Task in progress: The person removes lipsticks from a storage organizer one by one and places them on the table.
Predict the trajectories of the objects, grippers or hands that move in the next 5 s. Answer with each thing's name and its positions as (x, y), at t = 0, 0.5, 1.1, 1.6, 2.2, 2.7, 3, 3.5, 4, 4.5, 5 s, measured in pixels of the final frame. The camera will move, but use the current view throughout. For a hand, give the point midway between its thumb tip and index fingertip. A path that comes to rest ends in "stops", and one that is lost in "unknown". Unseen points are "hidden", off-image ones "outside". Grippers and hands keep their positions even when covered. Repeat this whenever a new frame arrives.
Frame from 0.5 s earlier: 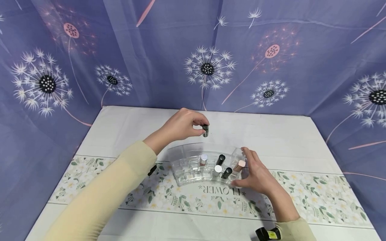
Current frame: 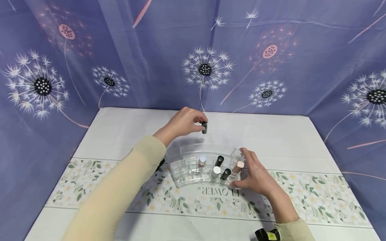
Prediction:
left hand: (208, 126) (207, 124) (206, 123) (207, 123) (207, 122) (208, 119) (209, 118) (209, 127) (207, 140) (206, 151) (207, 159)

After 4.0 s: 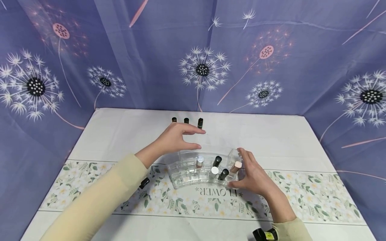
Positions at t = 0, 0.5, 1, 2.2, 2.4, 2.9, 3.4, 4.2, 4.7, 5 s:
blue and pink lipstick: (200, 161) (200, 161) (200, 161) (201, 159) (203, 155) (212, 139) (214, 130) (212, 124) stops
left hand: (205, 140) (204, 152) (205, 159) (207, 156) (209, 152) (217, 136) (220, 127) (218, 120) stops

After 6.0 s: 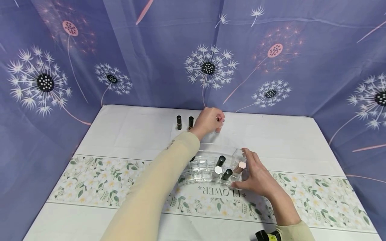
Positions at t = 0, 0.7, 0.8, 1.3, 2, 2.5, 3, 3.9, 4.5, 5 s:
left hand: (225, 121) (225, 123) (225, 123) (225, 123) (213, 125) (197, 137) (185, 142) (175, 157) (177, 161) (178, 162)

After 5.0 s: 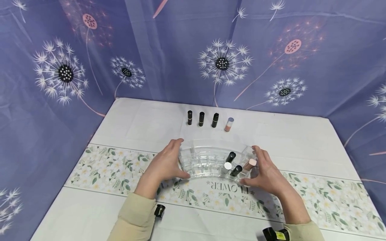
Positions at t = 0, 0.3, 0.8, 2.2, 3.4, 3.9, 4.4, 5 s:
right hand: (247, 163) (247, 163) (247, 163) (250, 162) (237, 150) (232, 152) stops

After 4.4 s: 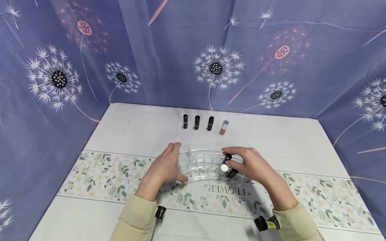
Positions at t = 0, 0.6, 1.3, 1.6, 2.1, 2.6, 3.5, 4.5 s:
black lipstick: (227, 159) (227, 159) (231, 150) (235, 140) (239, 127) (239, 123) (237, 125) (237, 127)
right hand: (227, 156) (227, 156) (232, 146) (236, 136) (240, 122) (240, 118) (238, 120) (240, 122)

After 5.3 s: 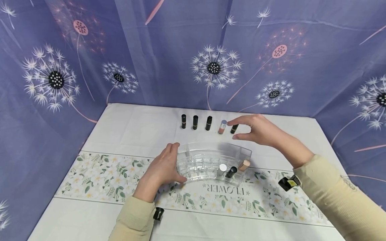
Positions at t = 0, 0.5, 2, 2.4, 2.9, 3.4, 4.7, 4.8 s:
silver lipstick: (222, 169) (222, 169) (222, 170) (222, 169) (224, 163) (230, 152) (246, 131) (246, 132)
right hand: (233, 132) (228, 149) (222, 171) (223, 169) (227, 162) (233, 152) (249, 130) (249, 130)

